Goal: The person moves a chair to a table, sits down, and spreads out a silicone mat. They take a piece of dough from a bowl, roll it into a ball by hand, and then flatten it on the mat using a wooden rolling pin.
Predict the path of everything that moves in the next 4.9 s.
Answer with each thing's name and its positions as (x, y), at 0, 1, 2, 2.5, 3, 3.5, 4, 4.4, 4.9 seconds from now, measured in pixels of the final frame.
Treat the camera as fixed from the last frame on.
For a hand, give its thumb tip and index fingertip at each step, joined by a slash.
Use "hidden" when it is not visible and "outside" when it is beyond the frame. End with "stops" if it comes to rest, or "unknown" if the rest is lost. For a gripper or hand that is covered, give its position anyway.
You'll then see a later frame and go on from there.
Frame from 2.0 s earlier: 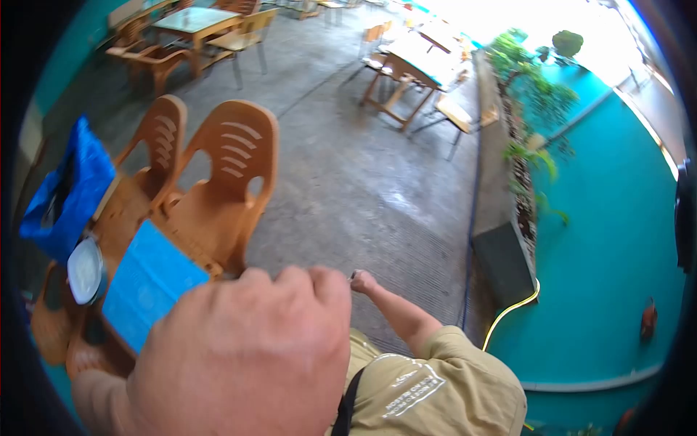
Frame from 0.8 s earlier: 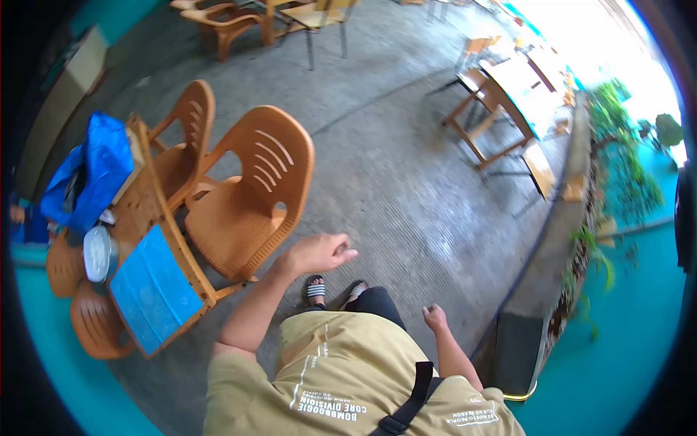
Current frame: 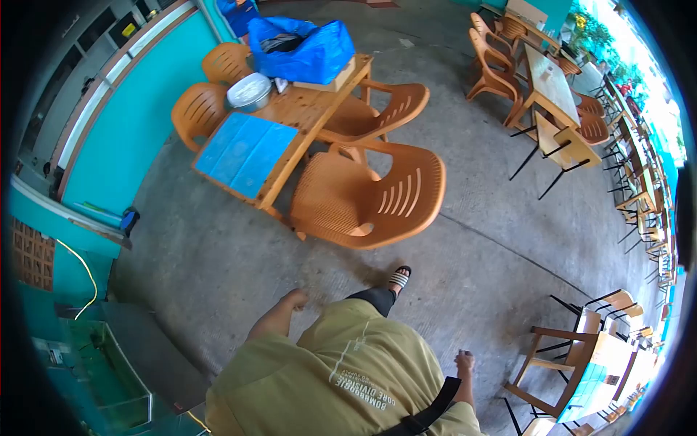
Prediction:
yellow wooden chair with black metal legs: (555, 144) (555, 144) (558, 146) (553, 146) (562, 132) (570, 152) (570, 206) (553, 258) (497, 331)
left hand: (313, 294)/(309, 301) (542, 180)/(540, 187) (564, 146)/(565, 150) (558, 145)/(559, 146) (569, 116)/(566, 116) (588, 135)/(576, 138) (593, 204)/(576, 197) (574, 285)/(552, 275) (499, 386)/(491, 361)
right hand: (459, 346)/(458, 349) (547, 292)/(548, 296) (610, 221)/(610, 225) (603, 198)/(604, 202) (602, 166)/(602, 168) (595, 168)/(595, 170) (578, 169)/(578, 167) (547, 173)/(551, 172) (499, 171)/(497, 167)

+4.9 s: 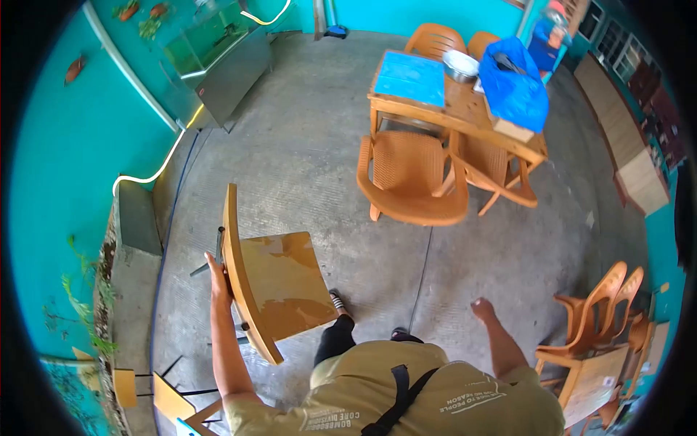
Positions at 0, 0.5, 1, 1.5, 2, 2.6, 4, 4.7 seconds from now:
yellow wooden chair with black metal legs: (272, 283) (223, 152) (270, 61) (311, 25) (319, 27) (300, 43) (311, 45) (325, 55)
left hand: (206, 252)/(237, 261) (190, 154)/(211, 167) (243, 67)/(254, 76) (305, 31)/(316, 38) (312, 36)/(316, 38) (273, 55)/(278, 56) (271, 42)/(264, 45) (332, 67)/(332, 66)
right hand: (470, 300)/(475, 300) (411, 283)/(419, 293) (380, 231)/(382, 243) (330, 185)/(325, 196) (306, 169)/(308, 180) (343, 97)/(349, 105) (377, 111)/(383, 120) (411, 65)/(411, 70)

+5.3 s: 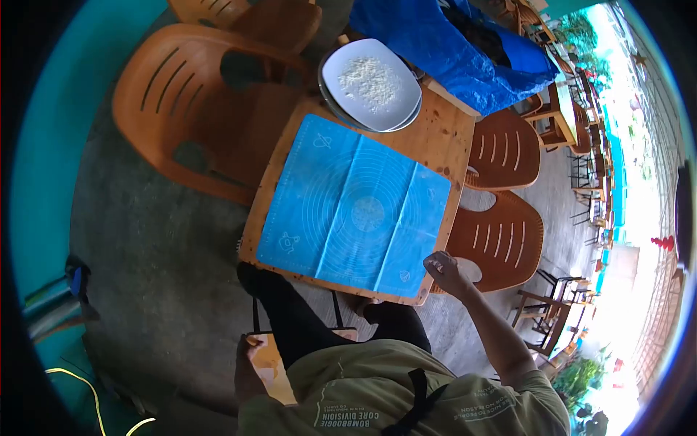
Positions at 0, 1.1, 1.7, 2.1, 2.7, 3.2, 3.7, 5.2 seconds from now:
yellow wooden chair with black metal legs: (277, 368) (334, 307) (334, 307) (334, 307) (334, 307) hidden hidden hidden
white plate of flour: (371, 83) (371, 83) (371, 83) (371, 83) (371, 83) (371, 83) (372, 86) (431, 144)
left hand: (264, 333)/(254, 323) (214, 204)/(215, 207) (281, 198)/(273, 197) (305, 141)/(292, 142) (312, 135)/(304, 134) (325, 103)/(324, 109) (346, 92)/(343, 98) (414, 153)/(418, 157)
right hand: (426, 261)/(427, 259) (425, 236)/(425, 236) (439, 272)/(438, 274) (449, 209)/(452, 211) (447, 197)/(450, 200) (444, 205)/(446, 207) (430, 249)/(428, 251) (429, 271)/(426, 272)

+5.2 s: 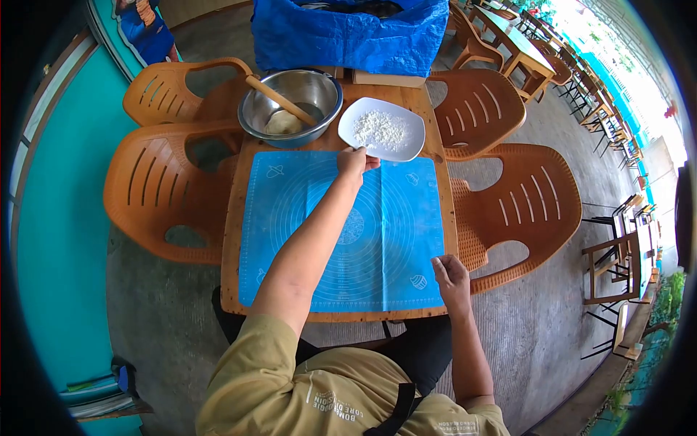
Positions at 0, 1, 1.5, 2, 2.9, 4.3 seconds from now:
wooden rolling pin: (281, 100) (281, 100) (277, 100) (273, 68) (371, 216) (352, 261)
left hand: (364, 144)/(371, 146) (264, 225)/(267, 224) (258, 228)/(259, 224) (260, 229)/(260, 224) (361, 244)/(376, 265) (304, 172)/(310, 206)
right hand: (436, 258)/(434, 262) (336, 206)/(341, 208) (281, 102)/(290, 95) (259, 64)/(269, 57) (369, 180)/(365, 208) (348, 257)/(355, 280)

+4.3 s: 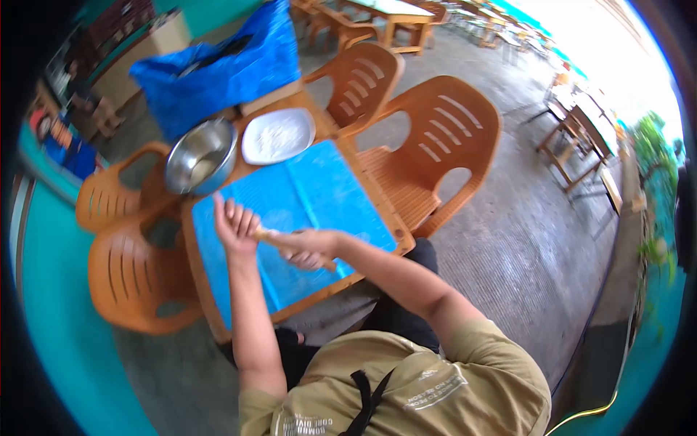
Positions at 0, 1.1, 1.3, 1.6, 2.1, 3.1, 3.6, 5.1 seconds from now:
wooden rolling pin: (281, 241) (238, 252) (240, 257) (256, 256) (252, 256) (244, 186) (193, 189) (193, 189)
left hand: (215, 191)/(229, 213) (207, 229)/(226, 234) (196, 241)/(212, 244) (208, 237)/(224, 246) (201, 249)/(213, 252) (213, 277)/(219, 276) stops
right hand: (272, 236)/(289, 254) (258, 258)/(269, 251) (256, 259)/(270, 247) (248, 260)/(267, 248) (246, 262)/(269, 253) (259, 180)/(248, 173) (201, 160)/(201, 150) (207, 165)/(214, 162)

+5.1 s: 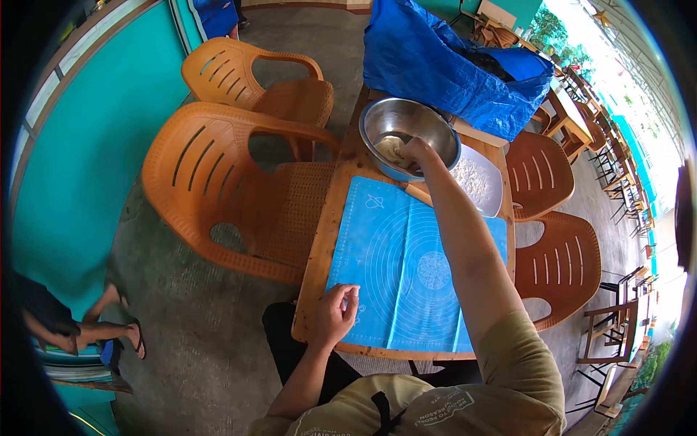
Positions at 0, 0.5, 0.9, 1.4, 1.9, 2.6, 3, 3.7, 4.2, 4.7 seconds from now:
steel mixing bowl: (408, 137) (408, 137) (408, 137) (408, 137) (408, 137) (408, 137) (408, 137) (403, 138) (390, 146) (469, 296)
pale lump of dough: (393, 149) (390, 152) (388, 150) (388, 150) (387, 151) (386, 150) (385, 149) (389, 151) (379, 162) (454, 319)
left hand: (357, 290)/(357, 285) (358, 289)/(357, 286) (358, 290)/(358, 286) (357, 289)/(356, 286) (358, 289)/(357, 285) (358, 289)/(358, 285) (358, 290)/(358, 287) (357, 289)/(357, 285) (356, 290)/(356, 286) (332, 280)/(339, 278)
right hand: (398, 149)/(403, 150) (397, 153)/(399, 143) (392, 162)/(398, 141) (395, 152)/(395, 142) (393, 150)/(398, 151) (391, 160)/(395, 142) (393, 157)/(391, 140) (381, 177)/(387, 161) (381, 189)/(390, 176) (465, 351)/(464, 342)

